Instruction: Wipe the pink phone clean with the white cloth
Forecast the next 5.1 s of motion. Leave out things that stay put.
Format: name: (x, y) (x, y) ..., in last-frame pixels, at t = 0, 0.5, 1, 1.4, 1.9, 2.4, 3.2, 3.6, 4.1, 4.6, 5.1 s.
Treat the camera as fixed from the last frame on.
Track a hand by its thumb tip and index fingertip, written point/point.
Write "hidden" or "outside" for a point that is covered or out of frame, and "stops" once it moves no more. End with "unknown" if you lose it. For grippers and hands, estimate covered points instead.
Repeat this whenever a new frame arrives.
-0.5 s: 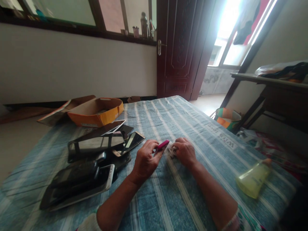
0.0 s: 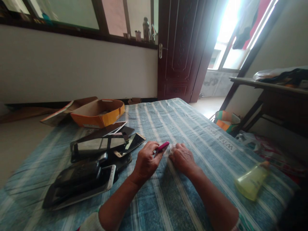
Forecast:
pink phone: (161, 148) (161, 148) (162, 149) (161, 151) (159, 151) (160, 150) (162, 149) (162, 148) (162, 148) (163, 147) (154, 157)
white cloth: (171, 150) (180, 142) (177, 144) (172, 146) (165, 147) (168, 146) (171, 142) (171, 140) (171, 141) (172, 145) (165, 153)
left hand: (163, 150)/(162, 153) (163, 151)/(161, 154) (162, 152)/(162, 153) (161, 152)/(162, 154) (159, 151)/(162, 153) (161, 150)/(162, 152) (162, 151)/(163, 151) (162, 151)/(164, 151) (162, 150)/(163, 152) (163, 152)/(165, 149) (151, 162)/(154, 157)
right hand: (172, 156)/(172, 157) (181, 145)/(181, 137) (177, 145)/(178, 139) (172, 147)/(171, 151) (170, 155)/(161, 154) (171, 149)/(165, 146) (174, 146)/(166, 144) (174, 146)/(165, 142) (174, 146)/(165, 144) (176, 146)/(169, 141) (169, 152)/(161, 154)

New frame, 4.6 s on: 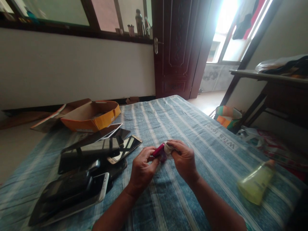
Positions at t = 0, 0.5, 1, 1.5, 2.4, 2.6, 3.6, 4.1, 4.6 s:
pink phone: (159, 151) (150, 162) (153, 157) (157, 155) (158, 152) (156, 155) (159, 153) stops
white cloth: (168, 149) (162, 158) (159, 153) (167, 142) (171, 141) (165, 145) (170, 143) (174, 146) (169, 161)
left hand: (160, 157)/(161, 154) (147, 168)/(150, 163) (156, 158)/(157, 158) (155, 159)/(155, 158) (155, 157)/(156, 156) stops
right hand: (173, 150)/(165, 145) (166, 156)/(157, 159) (162, 152)/(156, 156) (168, 148)/(162, 147) (172, 143)/(167, 144) (166, 150)/(160, 148) (173, 144)/(167, 149) (179, 146)/(172, 143) (169, 159)/(162, 158)

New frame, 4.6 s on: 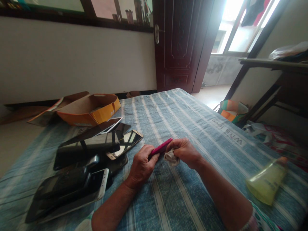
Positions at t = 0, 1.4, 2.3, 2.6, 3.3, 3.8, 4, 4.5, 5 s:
pink phone: (161, 148) (157, 154) (161, 150) (160, 151) (159, 152) (157, 153) (162, 149) (160, 151) (160, 151)
white cloth: (172, 157) (163, 152) (172, 140) (169, 141) (167, 142) (162, 149) (174, 137) (168, 141) (170, 141)
right hand: (172, 155)/(164, 154) (168, 147)/(164, 152) (178, 138)/(171, 139) (169, 141)/(168, 143) (171, 145)/(166, 150) (168, 149)/(162, 155) (178, 138)/(171, 137) (172, 145)/(166, 149) (175, 141)/(168, 141)

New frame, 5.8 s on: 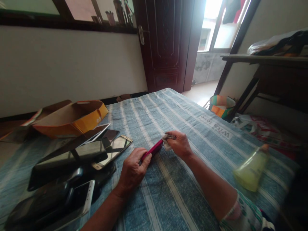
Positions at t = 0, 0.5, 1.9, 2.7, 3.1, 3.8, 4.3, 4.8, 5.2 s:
pink phone: (153, 150) (155, 147) (152, 148) (153, 153) (149, 157) (151, 157) (154, 157) (154, 159) (152, 160)
white cloth: (167, 140) (164, 143) (163, 142) (158, 143) (158, 143) (160, 147) (165, 147) (167, 146) (161, 154)
left hand: (150, 155)/(150, 154) (156, 148)/(157, 149) (148, 148)/(150, 148) (155, 153)/(156, 151) (148, 162)/(149, 159) (150, 162)/(151, 159) (153, 166)/(152, 159) (153, 168)/(147, 161) (153, 167)/(148, 163)
right hand: (168, 139)/(163, 136) (167, 142)/(160, 141) (165, 140)/(159, 138) (161, 142)/(156, 144) (160, 143)/(156, 145) (162, 142)/(156, 141) (167, 143)/(160, 141) (166, 144)/(161, 140) (162, 153)/(161, 156)

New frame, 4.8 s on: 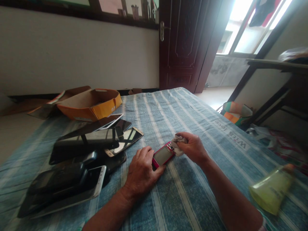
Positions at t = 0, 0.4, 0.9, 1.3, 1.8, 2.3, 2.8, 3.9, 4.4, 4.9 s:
pink phone: (164, 155) (162, 156) (161, 156) (161, 156) (160, 157) (160, 156) (158, 159) (165, 149) (165, 148) (164, 150)
white cloth: (179, 144) (172, 152) (167, 155) (170, 150) (165, 148) hidden hidden (153, 154) (153, 154) (156, 156)
left hand: (162, 164)/(156, 155) (162, 163)/(157, 158) (164, 163)/(158, 159) (159, 168)/(157, 156) (160, 167)/(157, 157) (161, 166)/(157, 157) (162, 166)/(157, 158) (159, 166)/(153, 158) (154, 165)/(153, 156) (159, 167)/(154, 157)
right hand: (178, 142)/(173, 137) (172, 150)/(171, 154) (174, 159)/(169, 162) (175, 155)/(170, 157) (169, 153)/(165, 155) (170, 151)/(167, 154) (164, 151)/(163, 155) (155, 159)/(155, 162) (154, 161)/(153, 163) (159, 162)/(158, 165)

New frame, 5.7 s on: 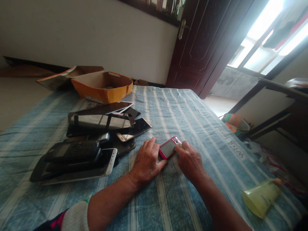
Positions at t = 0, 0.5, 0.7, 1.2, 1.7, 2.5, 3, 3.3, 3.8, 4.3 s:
white cloth: (176, 148) (176, 148) (175, 148) (171, 146) (163, 146) (173, 138) (174, 139) (175, 140) (175, 143) (175, 145)
right hand: (182, 152)/(177, 154) (180, 153)/(174, 155) (178, 154)/(174, 155) (174, 151)/(171, 155) (164, 150)/(163, 154) (174, 144)/(171, 146) (176, 143)/(172, 145) (179, 144)/(175, 146) (173, 141)/(171, 143) (181, 149)/(176, 150)

